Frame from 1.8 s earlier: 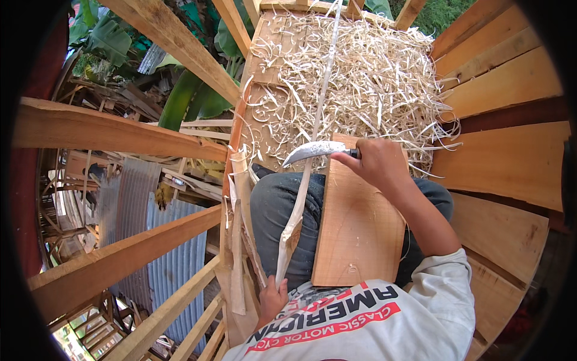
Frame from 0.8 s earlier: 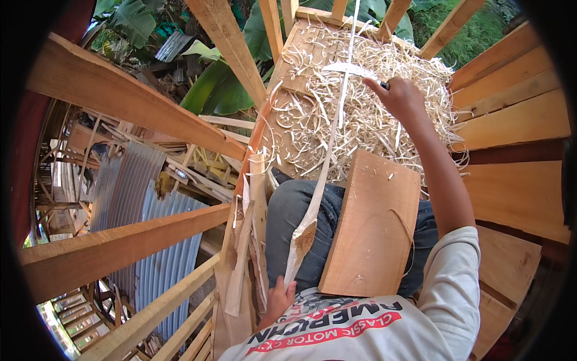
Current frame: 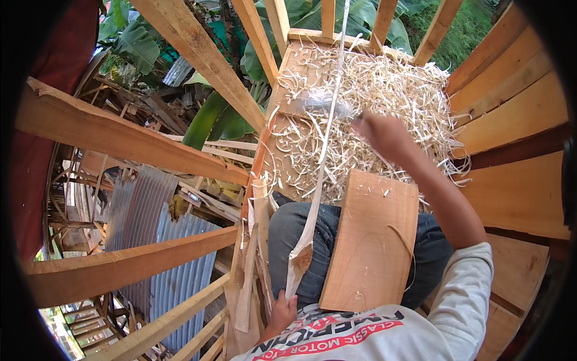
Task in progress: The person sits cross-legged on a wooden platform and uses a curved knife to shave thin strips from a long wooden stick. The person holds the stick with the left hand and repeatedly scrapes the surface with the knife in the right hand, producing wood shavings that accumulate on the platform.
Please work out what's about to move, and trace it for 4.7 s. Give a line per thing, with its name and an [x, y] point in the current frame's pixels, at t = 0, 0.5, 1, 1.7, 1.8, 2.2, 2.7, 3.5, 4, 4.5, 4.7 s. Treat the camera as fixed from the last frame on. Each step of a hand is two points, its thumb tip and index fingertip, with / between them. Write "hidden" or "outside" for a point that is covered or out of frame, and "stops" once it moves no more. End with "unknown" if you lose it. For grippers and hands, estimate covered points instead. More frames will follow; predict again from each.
long pale wooden stick: [320, 180] [318, 186] [317, 176] [313, 164] [318, 163] [327, 160] [327, 157] [327, 154] [325, 152] [321, 168] [320, 182]
curved knife: [336, 109] [328, 159] [343, 122] [357, 97] [383, 54] [379, 48] [388, 35] [374, 34] [410, 55] [428, 91] [415, 101]
left hand: [296, 296]/[287, 291] [295, 292]/[289, 290] [292, 290]/[287, 287] [287, 289]/[281, 287] [290, 288]/[285, 287] [292, 288]/[286, 288] [293, 285]/[286, 287] [292, 285]/[286, 284] [287, 284]/[283, 283] stops
right hand: [357, 137]/[369, 133] [353, 153]/[366, 146] [373, 110]/[383, 111] [377, 118]/[388, 120] [394, 75]/[402, 86] [395, 78]/[405, 83] [395, 67]/[406, 72] [396, 44]/[408, 51] [415, 64]/[415, 79] [427, 111]/[413, 125] [416, 120]/[407, 137]

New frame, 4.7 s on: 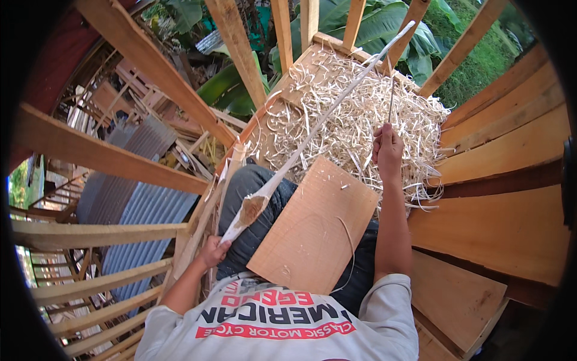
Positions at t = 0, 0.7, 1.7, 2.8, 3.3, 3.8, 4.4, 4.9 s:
long pale wooden stick: [290, 162] [302, 150] [324, 154] [319, 148] [337, 163] [326, 154] [319, 147] [313, 126]
curved knife: [390, 108] [308, 171] [342, 134] [321, 166] [365, 135] [345, 140] [336, 165] [328, 160]
left hand: [228, 241]/[223, 253] [241, 237]/[236, 251] [262, 264]/[263, 274] [257, 249]/[253, 250] [259, 259]/[253, 258] [260, 257]/[252, 253] [264, 244]/[260, 242] [287, 238]/[282, 230]
right hand: [386, 124]/[376, 139] [316, 180]/[335, 182] [345, 157]/[358, 174] [327, 176]/[348, 182] [364, 153]/[375, 171] [354, 150]/[364, 171] [335, 169]/[344, 176] [351, 164]/[353, 171]

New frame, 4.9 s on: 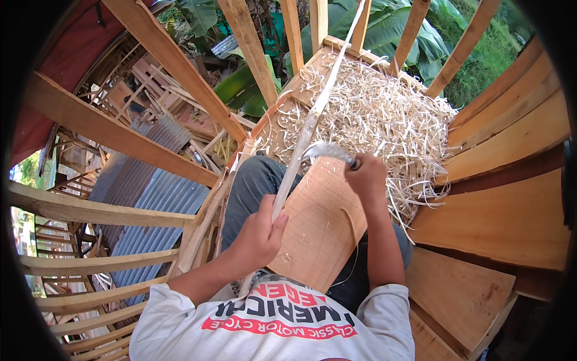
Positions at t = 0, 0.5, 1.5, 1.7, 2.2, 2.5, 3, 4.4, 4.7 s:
long pale wooden stick: [316, 113] [371, 120] [362, 133] [349, 132] [355, 117] [351, 114] [368, 116] [309, 128] [324, 118]
curved knife: [334, 152] [368, 129] [383, 131] [365, 126] [319, 186] [318, 177] [368, 140] [307, 198] [315, 176]
left hand: [288, 220]/[284, 212] [312, 226]/[314, 220] [297, 228]/[295, 235] [293, 222]/[295, 222] [294, 227]/[283, 221] [292, 233]/[279, 217] [314, 238]/[302, 219] [266, 252]/[255, 239] [290, 251]/[275, 236]
right hand: [355, 156]/[358, 163] [354, 143]/[346, 159] [353, 145]/[351, 158] [346, 147]/[350, 167] [333, 172]/[344, 181] [342, 169]/[345, 173] [379, 156]/[382, 161] [324, 178]/[334, 186] [334, 172]/[339, 177]

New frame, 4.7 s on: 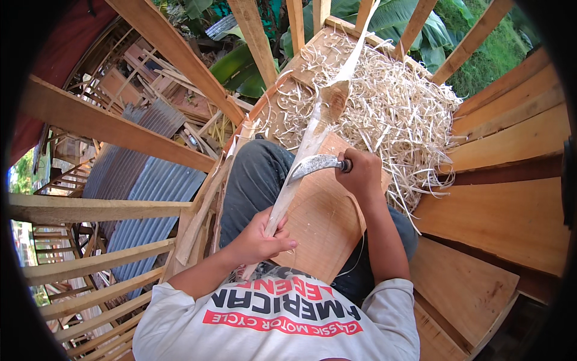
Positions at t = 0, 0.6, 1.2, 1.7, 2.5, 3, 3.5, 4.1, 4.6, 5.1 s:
long pale wooden stick: [333, 101] [354, 104] [342, 84] [334, 78] [336, 81] [343, 81] [346, 79] [348, 78] [347, 74] [340, 71]
curved knife: [320, 162] [360, 141] [343, 122] [326, 118] [308, 154] [320, 145] [340, 117] [328, 138] [338, 111] [325, 145]
left hand: [295, 244]/[279, 228] [322, 246]/[307, 231] [315, 225]/[297, 210] [284, 225]/[268, 206] [281, 229]/[268, 209] [283, 230]/[271, 208] [282, 230]/[270, 208] [283, 227]/[273, 205] [283, 224]/[273, 202] [280, 226]/[268, 205]
right hand: [340, 158]/[345, 164] [373, 149]/[375, 149] [342, 150]/[354, 156] [341, 152]/[339, 154] [340, 170]/[343, 182] [351, 156]/[348, 169] [356, 160]/[350, 170] [352, 163]/[348, 177] [354, 147]/[353, 158] [357, 158]/[354, 168]

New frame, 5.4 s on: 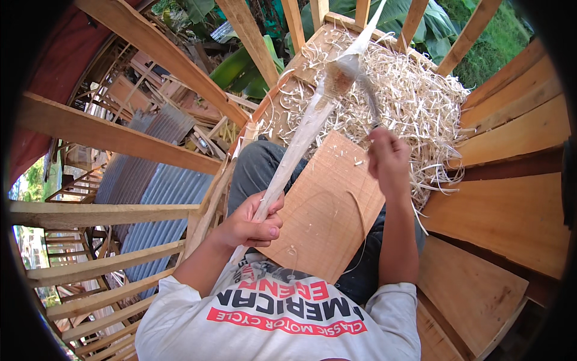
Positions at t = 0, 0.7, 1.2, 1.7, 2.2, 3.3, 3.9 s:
long pale wooden stick: [337, 79] [336, 75] [339, 80] [328, 64] [326, 63] [323, 83] [348, 104]
curved knife: [368, 90] [330, 132] [378, 96] [330, 132] [344, 106] [313, 174] [348, 173]
left hand: [277, 234]/[267, 212] [276, 228]/[268, 207] [280, 233]/[270, 211] [267, 223]/[265, 203] [266, 221]/[268, 208] [286, 196]/[289, 200] [292, 223]/[288, 224]
right hand: [351, 160]/[348, 170] [350, 166]/[349, 177] [382, 138]/[372, 148] [365, 148]/[362, 149] [350, 153]/[350, 148] [322, 191]/[336, 196] [342, 182]/[375, 187]

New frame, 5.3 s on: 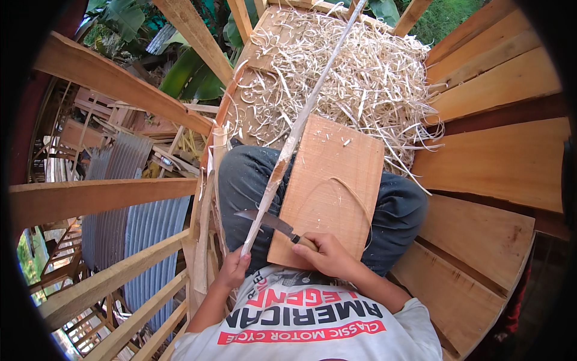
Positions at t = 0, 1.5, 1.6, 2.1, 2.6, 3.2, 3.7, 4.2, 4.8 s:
long pale wooden stick: [293, 140] [344, 136] [346, 133] [346, 117] [349, 123] [358, 132] [354, 128] [366, 152] [358, 136]
curved knife: [278, 224] [325, 200] [328, 195] [321, 198] [335, 184] [337, 191] [330, 184] [350, 154] [325, 209]
left hand: [249, 253]/[249, 261] [280, 248]/[276, 265] [281, 243]/[277, 262] [278, 235]/[277, 255] [276, 241]/[273, 256] [276, 243]/[272, 259] [276, 241]/[273, 263] [283, 244]/[282, 266] [280, 246]/[275, 260]
right hand: [296, 248]/[304, 253] [333, 230]/[347, 227] [337, 225]/[352, 225] [337, 227]/[348, 230] [338, 229]/[338, 239] [353, 226]/[350, 237] [340, 217]/[344, 222] [355, 193]/[366, 191] [353, 222]/[347, 236]

